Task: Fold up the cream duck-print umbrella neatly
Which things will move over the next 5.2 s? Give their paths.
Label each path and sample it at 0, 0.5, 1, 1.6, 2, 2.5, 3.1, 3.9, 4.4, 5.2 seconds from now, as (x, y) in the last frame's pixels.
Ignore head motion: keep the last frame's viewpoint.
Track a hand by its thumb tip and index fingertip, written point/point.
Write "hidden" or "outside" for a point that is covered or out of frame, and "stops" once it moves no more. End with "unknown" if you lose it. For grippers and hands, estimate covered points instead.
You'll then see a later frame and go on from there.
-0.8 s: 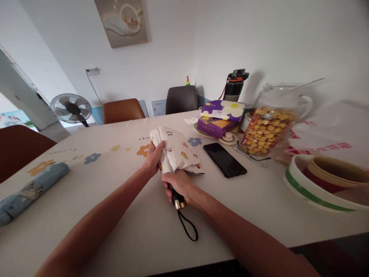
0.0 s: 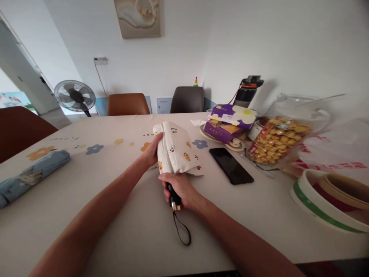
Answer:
cream duck-print folding umbrella: (172, 156) (175, 157) (177, 156) (174, 159) (175, 158) (177, 157) (179, 157) (176, 160) (169, 160) (188, 152)
left hand: (162, 133)/(168, 138) (196, 157)/(204, 153) (207, 157)/(208, 159) (144, 158)/(150, 149) (143, 156)/(143, 156) (142, 155)/(141, 155) (138, 162)/(142, 163) (172, 145)/(175, 148) (160, 140)/(167, 142) (147, 144)/(148, 141)
right hand: (160, 176)/(165, 182) (167, 171)/(168, 174) (167, 173)/(167, 174) (164, 173)/(165, 174) (168, 169)/(172, 171) (177, 157)/(177, 166) (176, 163)/(180, 167) (165, 175)/(170, 180) (160, 181)/(166, 187) (175, 163)/(178, 171)

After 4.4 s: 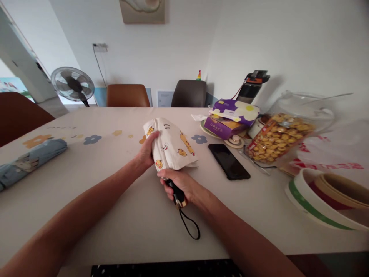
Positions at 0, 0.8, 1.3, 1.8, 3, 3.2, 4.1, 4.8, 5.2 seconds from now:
cream duck-print folding umbrella: (168, 153) (187, 145) (171, 157) (169, 157) (167, 155) (168, 155) (167, 153) (161, 157) (161, 158)
left hand: (159, 132)/(166, 135) (146, 136)/(147, 133) (157, 135)/(160, 131) (194, 157)/(196, 161) (128, 149)/(126, 147) (128, 150)/(126, 149) (128, 162)/(132, 165) (133, 135)/(129, 137) (131, 142)/(129, 137)
right hand: (158, 173)/(163, 179) (174, 155)/(176, 164) (158, 170)/(160, 171) (157, 170)/(160, 172) (159, 169)/(163, 172) (166, 156)/(165, 167) (166, 170)/(172, 174) (163, 176)/(169, 179) (162, 176)/(168, 179)

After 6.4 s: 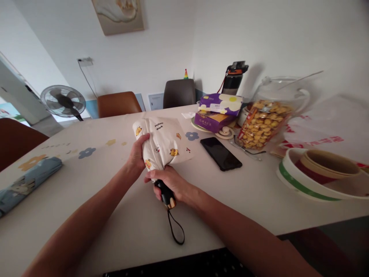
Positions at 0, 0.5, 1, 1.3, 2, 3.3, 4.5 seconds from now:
cream duck-print folding umbrella: (158, 152) (159, 160) (159, 157) (164, 159) (165, 151) (164, 153) (162, 154)
right hand: (148, 174)/(150, 176) (145, 178)/(149, 181) (146, 180)/(151, 179) (147, 179)/(151, 178) (157, 172)/(159, 173) (167, 157)/(166, 167) (163, 157)/(162, 169)

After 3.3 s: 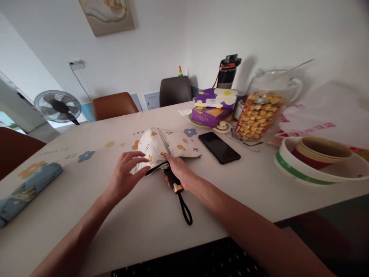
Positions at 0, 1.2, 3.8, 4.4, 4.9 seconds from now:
cream duck-print folding umbrella: (163, 151) (161, 152) (163, 140) (148, 148) (171, 144)
left hand: (144, 164)/(146, 161) (153, 167)/(156, 162) (153, 138)/(157, 144) unknown
right hand: (166, 155)/(166, 165) (162, 155)/(162, 167) (157, 156)/(162, 168) (149, 167)/(148, 175) (158, 160)/(164, 168)

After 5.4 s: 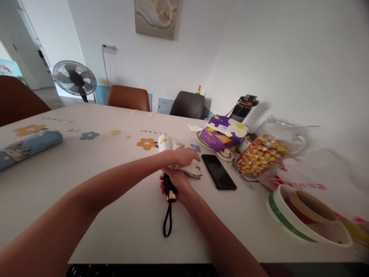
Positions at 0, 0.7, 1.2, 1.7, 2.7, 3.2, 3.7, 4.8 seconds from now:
cream duck-print folding umbrella: (170, 156) (172, 158) (166, 155) (167, 153) (157, 161) (160, 159) (165, 155) (172, 160)
left hand: (189, 161)/(199, 164) (165, 128)/(168, 127) (132, 143)/(135, 143) (129, 139)/(130, 139) (133, 135)/(132, 139) (144, 144)/(142, 139) (166, 144)/(165, 146) (164, 141)/(160, 136)
right hand: (161, 168)/(162, 174) (158, 170)/(160, 172) (160, 170)/(163, 174) (170, 158)/(168, 170) (155, 175)/(159, 176) (156, 176)/(160, 179) (157, 176)/(159, 176) (158, 169)/(159, 174)

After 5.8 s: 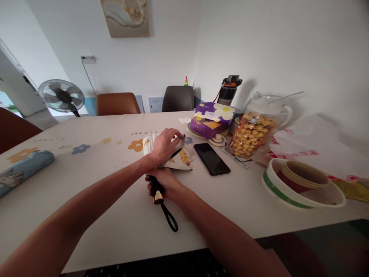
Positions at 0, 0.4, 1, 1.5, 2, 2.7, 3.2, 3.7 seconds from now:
cream duck-print folding umbrella: (161, 157) (159, 155) (155, 152) (154, 152) (153, 153) (158, 154) (157, 151) (157, 149)
left hand: (178, 137)/(181, 136) (133, 135)/(132, 127) (117, 152)/(116, 152) (114, 152)/(111, 153) (112, 154)/(111, 154) (123, 173)/(127, 177) (118, 154)/(127, 149) (135, 140)/(136, 138)
right hand: (146, 172)/(148, 173) (145, 172)/(146, 173) (154, 157)/(154, 169) (153, 160)/(150, 163) (152, 160)/(151, 166) (155, 158)/(157, 163) (152, 159)/(156, 164) (152, 157)/(156, 163)

